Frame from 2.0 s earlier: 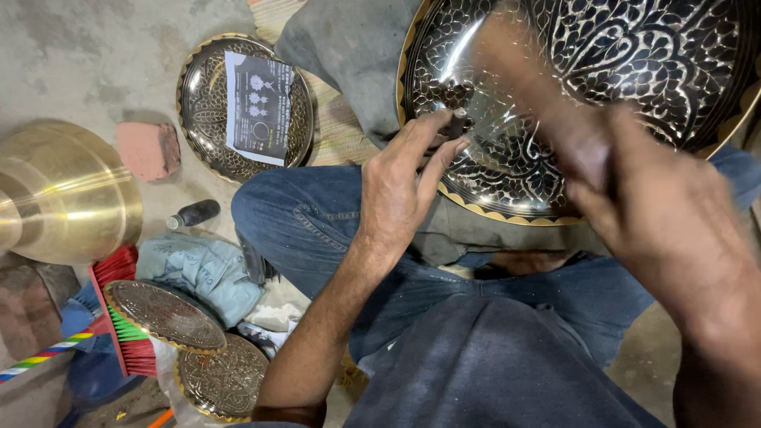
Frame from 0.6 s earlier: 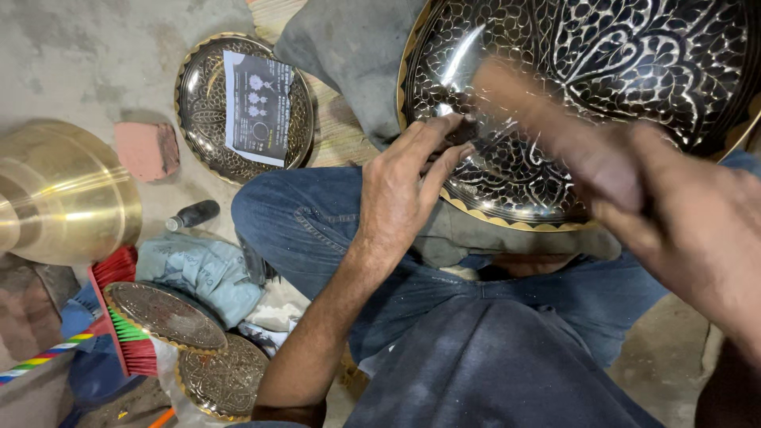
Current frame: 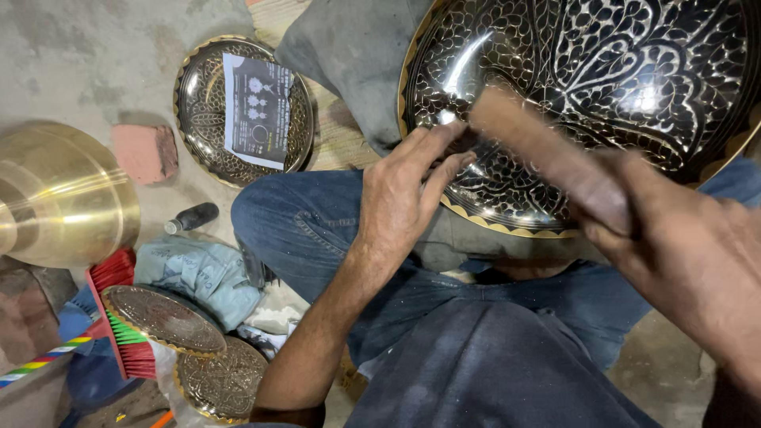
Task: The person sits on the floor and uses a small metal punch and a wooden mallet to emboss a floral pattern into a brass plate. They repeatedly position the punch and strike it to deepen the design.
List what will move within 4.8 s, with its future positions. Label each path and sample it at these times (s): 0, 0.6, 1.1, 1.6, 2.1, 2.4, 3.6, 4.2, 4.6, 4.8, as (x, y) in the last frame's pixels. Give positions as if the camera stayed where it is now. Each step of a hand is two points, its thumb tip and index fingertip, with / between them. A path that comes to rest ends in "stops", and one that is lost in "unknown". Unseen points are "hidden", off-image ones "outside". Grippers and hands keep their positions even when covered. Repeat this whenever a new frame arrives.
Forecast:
wooden block mallet: (553, 158) (550, 166) (530, 134) (521, 121) (530, 113) (538, 76) (519, 99) (517, 129) stops
small metal punch: (465, 140) (462, 148) (442, 132) (437, 138) (439, 136) (437, 137) (432, 138) (425, 150) (431, 144) (423, 153)
left hand: (468, 161)/(460, 128) (465, 162)/(459, 131) (445, 152)/(431, 126) (444, 152)/(428, 130) (449, 152)/(428, 130) (448, 151)/(429, 131) (443, 151)/(422, 129) (439, 154)/(421, 135) stops
right hand: (595, 219)/(622, 184) (596, 236)/(621, 175) (572, 210)/(595, 153) (597, 161)/(602, 113) (603, 155)/(598, 95) (598, 134)/(599, 61) (587, 151)/(594, 102) (584, 152)/(597, 116) (587, 160)/(606, 136) (600, 162)/(604, 121)

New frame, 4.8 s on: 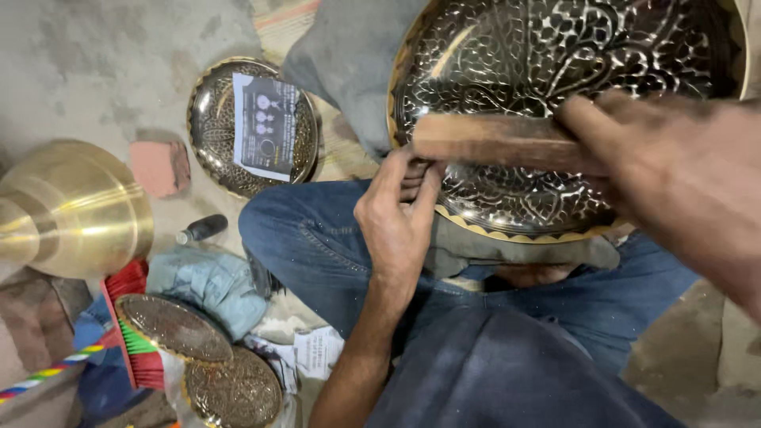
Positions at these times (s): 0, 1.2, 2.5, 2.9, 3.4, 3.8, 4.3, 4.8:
large black engraved brass plate: (549, 97) (532, 99) (458, 106) (460, 109) (469, 111) (466, 113) stops
wooden block mallet: (509, 143) (686, 135) (615, 57) (592, 113) (602, 116) (592, 119) (579, 123) (604, 133)
small metal punch: (422, 163) (374, 132) (456, 167) (517, 153) (526, 151) (525, 152) (532, 167) (533, 159)
left hand: (436, 166)/(418, 150) (396, 138)/(380, 117) (474, 184)/(465, 159) (526, 175)/(520, 139) (531, 177)/(524, 143) (530, 178)/(529, 147) (531, 189)/(536, 151) (533, 184)/(534, 146)
right hand: (594, 168)/(596, 129) (602, 182)/(638, 173) (565, 122)/(606, 87) (552, 169)/(587, 141) (564, 172)/(596, 136) (561, 174)/(599, 136) (561, 179)/(600, 134) (639, 195)/(662, 140)

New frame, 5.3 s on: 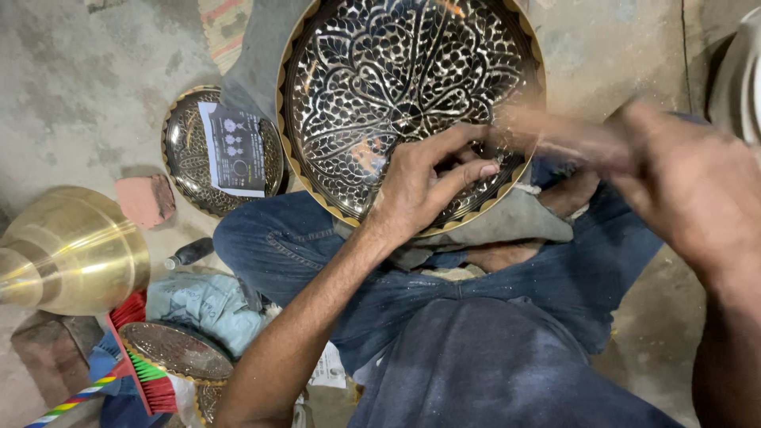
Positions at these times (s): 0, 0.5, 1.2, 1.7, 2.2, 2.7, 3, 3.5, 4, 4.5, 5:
wooden block mallet: (566, 139) (561, 143) (596, 135) (565, 164) (589, 160) (621, 150) (564, 170) (592, 172) (582, 163) (544, 159) (540, 131)
small metal punch: (489, 146) (485, 153) (490, 153) (491, 156) (498, 158) (499, 160) (495, 166) (500, 165) (475, 151) (466, 163) (462, 158)
left hand: (492, 173)/(487, 131) (490, 172)/(485, 128) (488, 178)/(487, 138) (489, 177)/(492, 140) (492, 184)/(496, 145) (490, 183)/(497, 144) (492, 185)/(500, 146) (491, 187)/(502, 148) (476, 174)/(480, 142) (471, 185)/(466, 150) (464, 179)/(460, 147)
right hand: (614, 177)/(640, 150) (611, 179)/(626, 151) (602, 181)/(627, 154) (599, 202)/(623, 175) (591, 195)/(622, 166) (586, 197)/(617, 169) (585, 196)/(603, 171) (599, 181)/(621, 170) (588, 196)/(616, 169) (572, 207)/(580, 154) (589, 181)/(614, 151)

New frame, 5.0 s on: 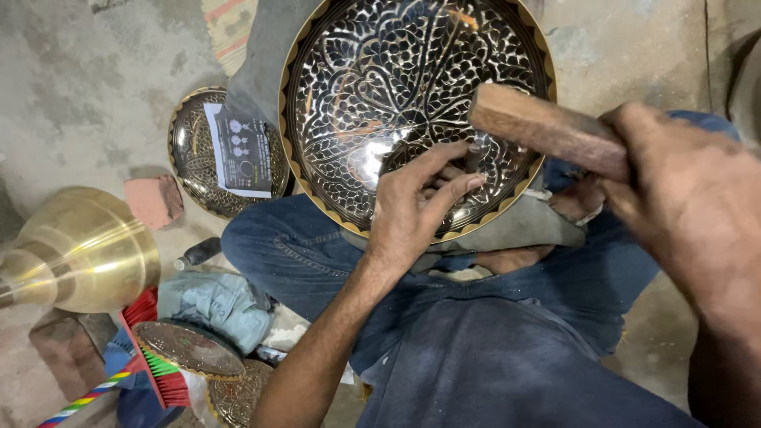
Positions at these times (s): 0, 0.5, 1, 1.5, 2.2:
wooden block mallet: (552, 131) (549, 147) (548, 145) (578, 131) (547, 166)
right hand: (602, 183)/(628, 152) (594, 187)/(613, 154) (613, 186)/(621, 158) (603, 197)/(629, 158) (590, 206)/(610, 182)

